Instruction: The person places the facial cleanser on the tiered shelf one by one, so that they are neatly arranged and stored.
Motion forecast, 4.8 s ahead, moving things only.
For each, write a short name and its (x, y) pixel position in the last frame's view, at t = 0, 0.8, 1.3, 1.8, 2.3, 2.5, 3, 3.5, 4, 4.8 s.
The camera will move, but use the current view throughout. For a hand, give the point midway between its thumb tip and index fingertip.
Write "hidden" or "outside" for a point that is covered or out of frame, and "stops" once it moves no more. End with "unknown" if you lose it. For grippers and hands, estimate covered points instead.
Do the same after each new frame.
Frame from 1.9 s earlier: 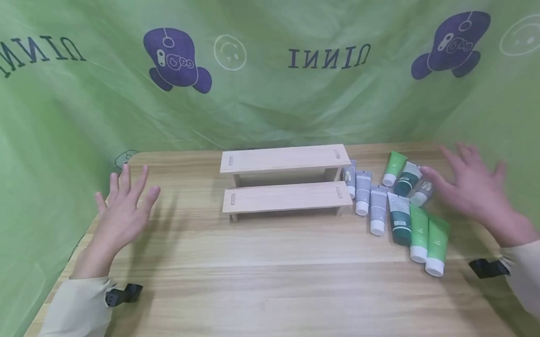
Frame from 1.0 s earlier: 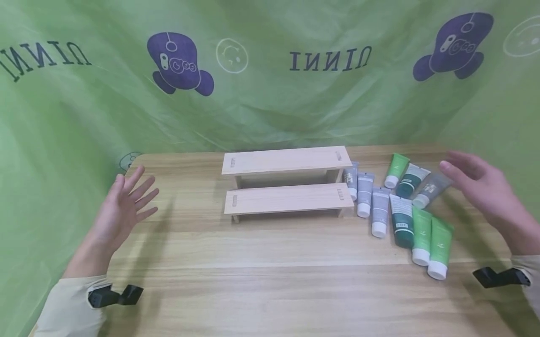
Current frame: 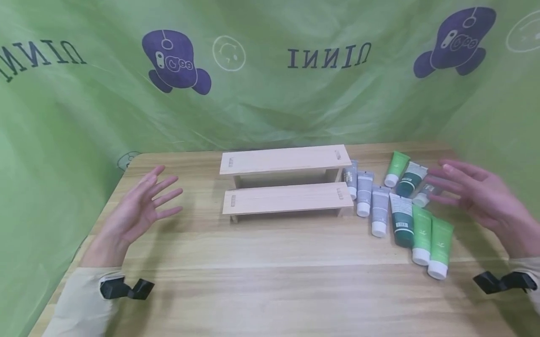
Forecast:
light green tube with white cap: (440, 247) (440, 247) (440, 247) (440, 247) (440, 247) (440, 247) (440, 247) (440, 247) (446, 246) (454, 249)
left hand: (158, 171) (191, 166) (204, 164) (210, 163) (215, 163) stops
right hand: (446, 166) (448, 180) (449, 195) (459, 212) (465, 229) (464, 233) (454, 237) (450, 239) (453, 231) (462, 232)

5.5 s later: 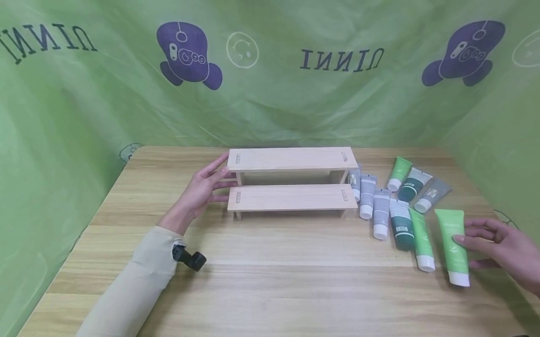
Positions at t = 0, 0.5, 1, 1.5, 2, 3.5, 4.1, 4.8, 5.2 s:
light green tube with white cap: (455, 247) (427, 232) (387, 213) (353, 192) (334, 166) (263, 129) (248, 128) (244, 130) (244, 131)
right hand: (461, 234) (435, 218) (392, 199) (358, 180) (339, 155) (268, 117) (252, 117) (247, 121) (246, 122)

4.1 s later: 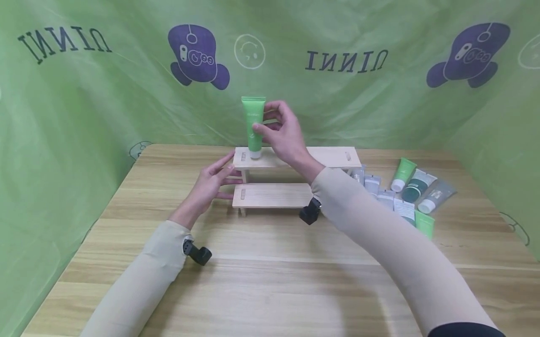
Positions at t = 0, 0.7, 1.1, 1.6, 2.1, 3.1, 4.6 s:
right hand: (258, 116) (253, 120) (252, 121) (253, 123) (259, 130) (329, 157) (436, 214)

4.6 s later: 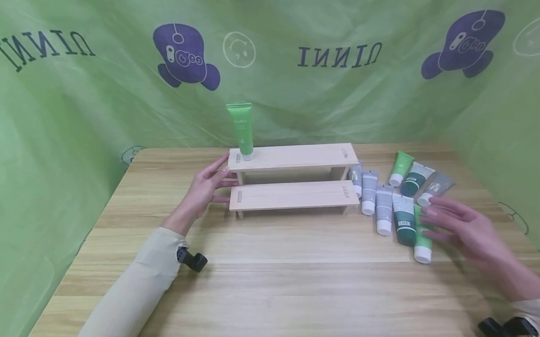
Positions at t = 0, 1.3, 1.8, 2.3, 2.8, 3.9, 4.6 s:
light green tube with white cap: (423, 235) (423, 235) (419, 232) (427, 234) (431, 236) (430, 237) (395, 223)
right hand: (434, 209) (435, 222) (429, 229) (430, 221) (435, 222) (437, 223) (402, 208)

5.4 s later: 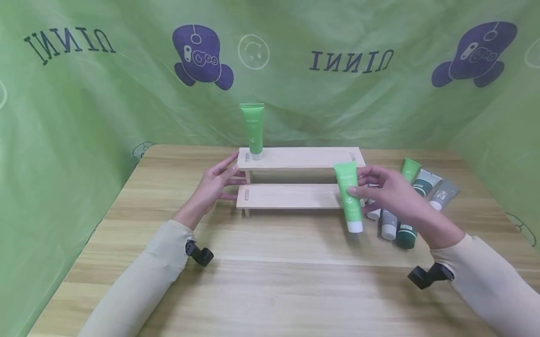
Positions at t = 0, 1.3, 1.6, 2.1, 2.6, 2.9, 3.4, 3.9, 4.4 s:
light green tube with white cap: (350, 197) (299, 131) (290, 130) (287, 129) (283, 130) (281, 131) stops
right hand: (352, 185) (303, 123) (295, 119) (292, 119) (287, 122) (285, 122) (283, 123) stops

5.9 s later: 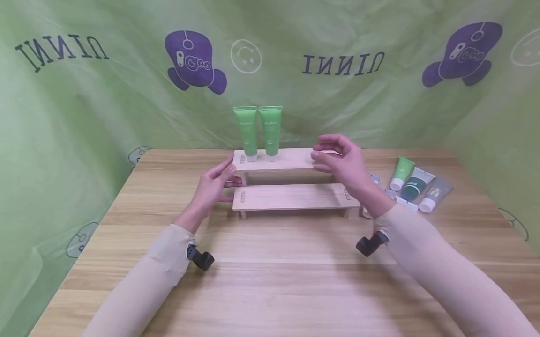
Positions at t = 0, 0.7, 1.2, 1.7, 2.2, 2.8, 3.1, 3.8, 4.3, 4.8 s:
dark green and white tube: (408, 205) (408, 205) (408, 205) (408, 205) (408, 205) (396, 219) (399, 220) (404, 225) (399, 217) (388, 203)
right hand: (316, 147) (376, 181) (413, 198) (420, 214) (415, 222) (404, 219) (405, 217) (418, 216) (417, 214) (414, 209)

